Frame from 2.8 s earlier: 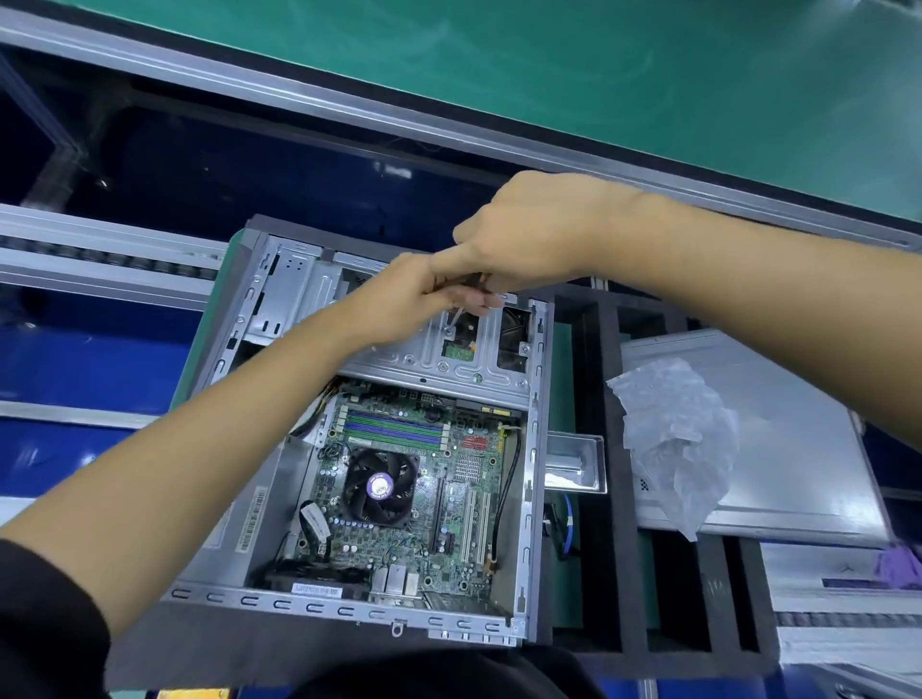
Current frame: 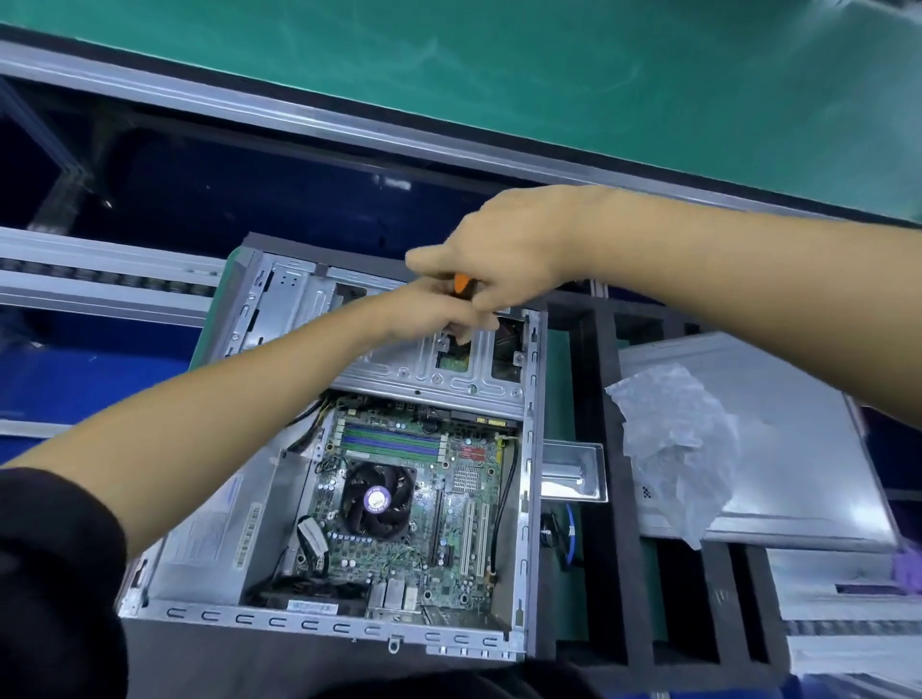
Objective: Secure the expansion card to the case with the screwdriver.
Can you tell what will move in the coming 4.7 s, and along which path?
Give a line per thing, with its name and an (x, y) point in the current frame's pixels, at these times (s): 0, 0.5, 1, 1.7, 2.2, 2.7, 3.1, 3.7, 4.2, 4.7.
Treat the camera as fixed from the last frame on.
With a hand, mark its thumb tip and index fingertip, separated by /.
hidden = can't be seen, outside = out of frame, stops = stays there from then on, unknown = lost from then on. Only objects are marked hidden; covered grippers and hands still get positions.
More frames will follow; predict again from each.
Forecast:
orange and black screwdriver: (462, 285) (454, 269) (458, 289) (461, 301) (448, 295) (463, 283) (457, 305) (470, 378) (390, 547) (261, 663)
left hand: (496, 327)/(480, 324) (491, 319)/(483, 316) (491, 323)/(472, 331) (485, 324)/(472, 307) (482, 328)/(460, 323) (496, 311)/(464, 317) (501, 328)/(499, 312) (386, 363)/(385, 348) (237, 567)/(237, 547) outside/(126, 670)
right hand: (470, 296)/(461, 284) (459, 277)/(448, 256) (464, 287)/(447, 279) (474, 266)/(453, 260) (464, 269)/(451, 281) (465, 273)/(457, 251) (473, 287)/(464, 280) (507, 379)/(526, 388) (427, 579)/(443, 565) (281, 687)/outside

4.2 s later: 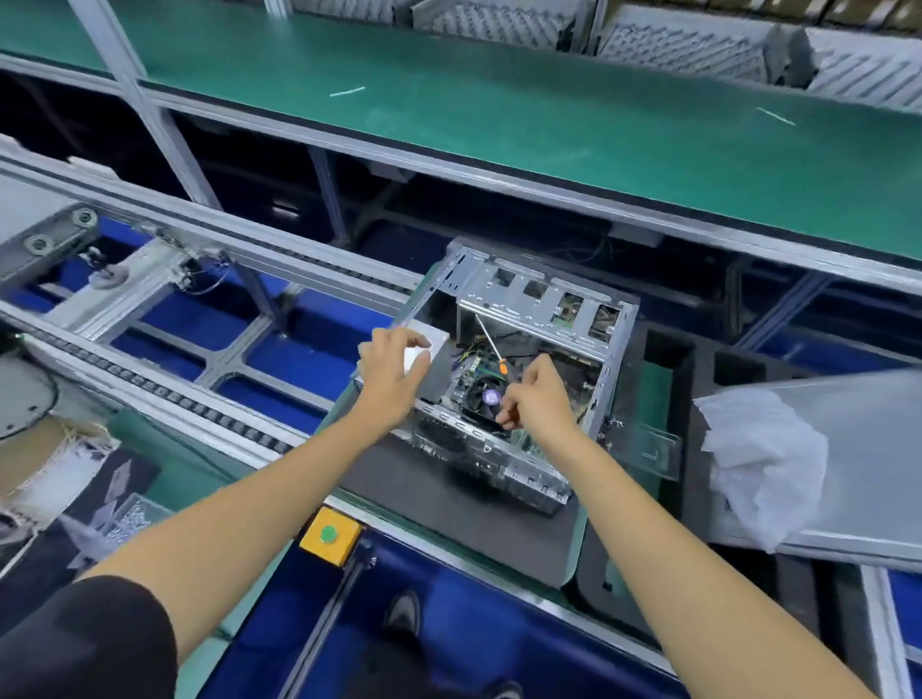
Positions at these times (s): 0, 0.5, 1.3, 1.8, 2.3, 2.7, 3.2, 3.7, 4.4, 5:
orange and black screwdriver: (501, 366) (420, 407) (405, 435) (405, 422) (458, 355) (557, 323) (600, 309) (605, 302) (627, 285) (623, 287)
small screw: hidden hidden hidden hidden (398, 405) (511, 314) (546, 289) (550, 294) (574, 291) (575, 298)
left hand: (424, 354)/(424, 350) (330, 452)/(332, 440) (364, 435)/(361, 433) (359, 436)/(355, 437) (395, 393)/(393, 394) (513, 322)/(512, 312) (538, 292)/(542, 293) (544, 295)/(546, 293) (565, 293)/(568, 289) (568, 299)/(569, 296)
right hand: (517, 402)/(529, 383) (422, 434)/(425, 430) (401, 461)/(408, 462) (400, 446)/(408, 446) (451, 380)/(464, 382) (560, 347)/(572, 339) (614, 327)/(619, 313) (622, 316)/(624, 305) (652, 293)/(650, 280) (645, 289)/(647, 283)

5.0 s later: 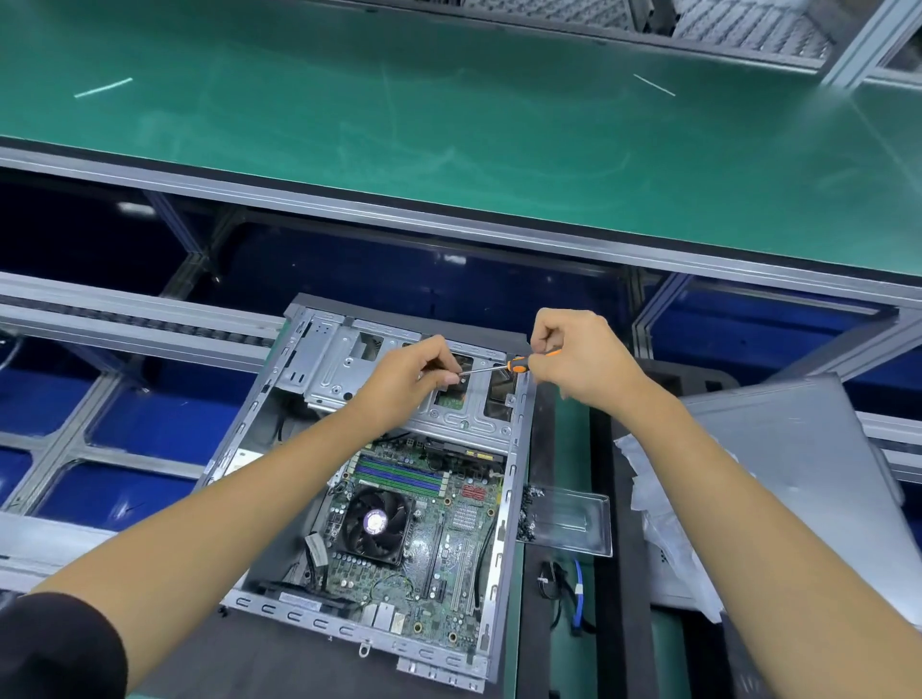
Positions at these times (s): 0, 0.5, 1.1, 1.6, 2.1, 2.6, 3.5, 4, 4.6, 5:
orange and black screwdriver: (516, 366) (531, 361) (556, 357) (540, 356) (525, 351) (523, 361) (526, 359) (521, 351) (520, 358) (520, 346)
small screw: (461, 375) (481, 383) hidden hidden hidden hidden hidden hidden hidden hidden
left hand: (452, 376)/(452, 375) (470, 386)/(472, 382) (507, 384)/(507, 386) (504, 391)/(504, 392) (499, 393)/(499, 396) (482, 391)/(498, 392) (511, 394)/(507, 391) (507, 390)/(510, 391) (510, 403)/(506, 395) (508, 401)/(503, 395)
right hand: (543, 365)/(544, 360) (549, 351)/(555, 357) (572, 346)/(582, 351) (547, 349)/(555, 349) (525, 340)/(530, 337) (518, 333)/(524, 335) (526, 339)/(528, 329) (518, 331)/(538, 331) (519, 335)/(529, 335) (527, 336)/(514, 331)

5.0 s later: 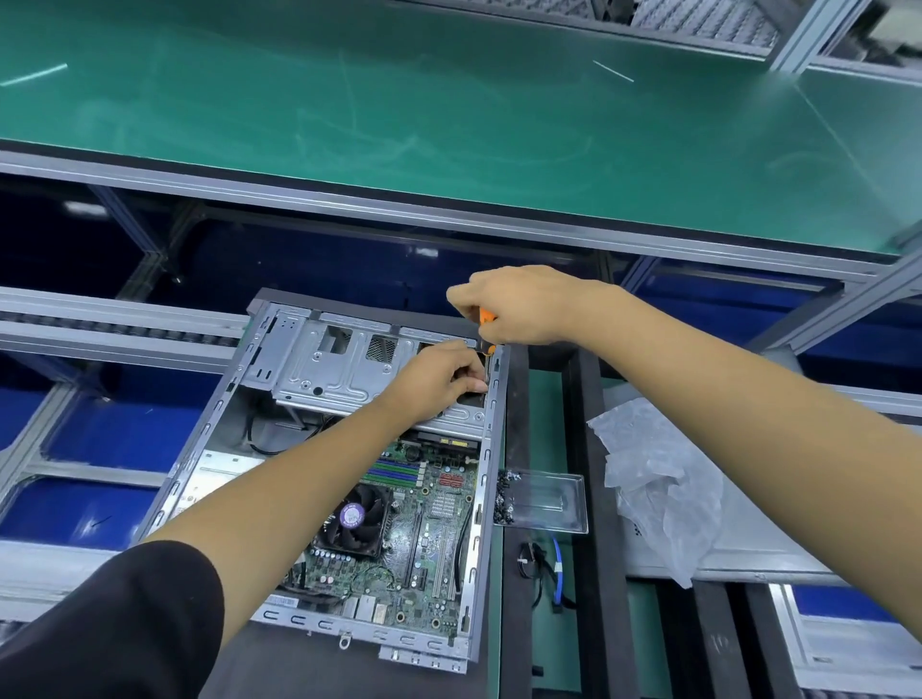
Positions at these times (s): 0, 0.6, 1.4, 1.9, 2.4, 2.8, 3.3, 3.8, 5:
orange and black screwdriver: (488, 331) (488, 349) (490, 344) (484, 343) (485, 348) (493, 352) (494, 351) (490, 350) (487, 342)
right hand: (495, 321)/(482, 316) (491, 321)/(492, 317) (490, 321)/(481, 312) (491, 333)/(465, 316) (492, 331)/(457, 311) (490, 323)/(512, 315) (497, 316)/(508, 310) (490, 317)/(497, 307) (488, 327)/(493, 319)

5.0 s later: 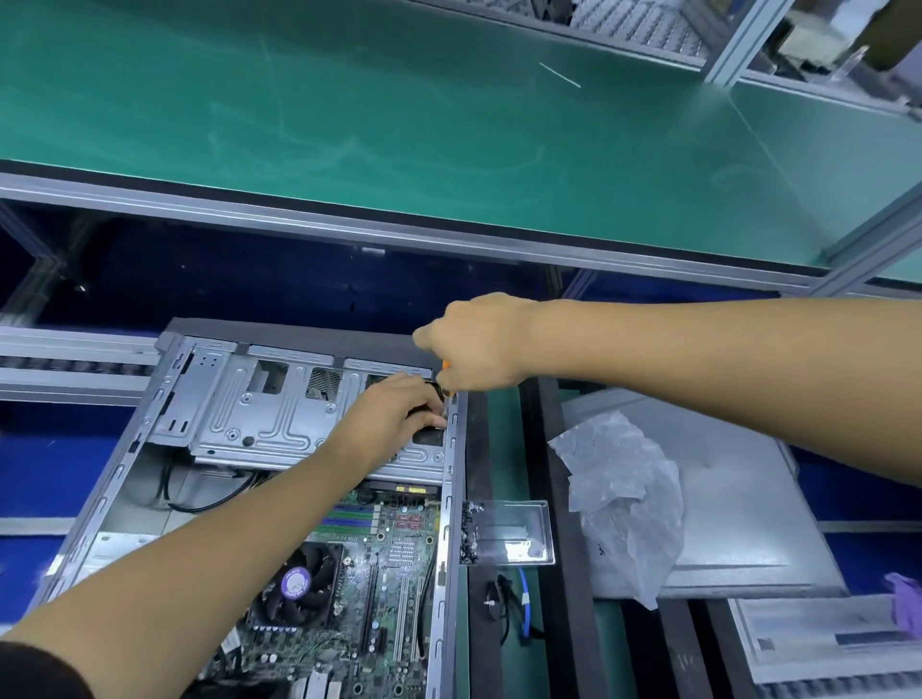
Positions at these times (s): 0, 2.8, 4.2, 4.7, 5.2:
orange and black screwdriver: (445, 380) (460, 373) (450, 379) (460, 396) (452, 395)
left hand: (442, 421)/(434, 417) (442, 419)/(436, 416) (438, 415)/(429, 399) (404, 420)/(392, 404) (396, 425)/(391, 403)
right hand: (445, 363)/(452, 355) (480, 348)/(479, 334) (434, 332)/(458, 337) (492, 361)/(498, 372) (487, 357)/(496, 372)

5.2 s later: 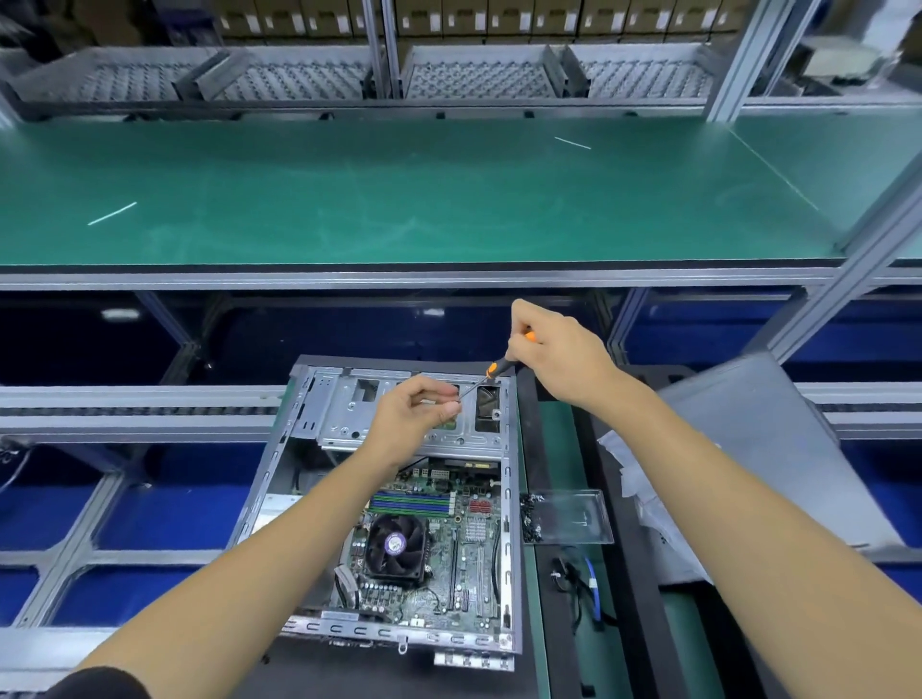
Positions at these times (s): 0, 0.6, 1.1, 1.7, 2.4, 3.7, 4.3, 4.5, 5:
orange and black screwdriver: (494, 369) (501, 375) (504, 393) (490, 396) (499, 400) (506, 386) (498, 387) (502, 381) (499, 375)
left hand: (459, 407)/(454, 391) (470, 413)/(471, 391) (489, 434)/(492, 405) (499, 442)/(496, 420) (503, 433)/(500, 414) (512, 419)/(501, 404) (509, 423)/(509, 401) (513, 422)/(500, 400) (510, 415)/(493, 400)
right hand: (516, 340)/(523, 349) (521, 349)/(528, 356) (513, 372)/(517, 373) (494, 375)/(501, 375) (496, 369)/(506, 367) (496, 387)/(502, 373) (503, 378)/(484, 361) (494, 375)/(499, 370) (491, 377)/(499, 363)

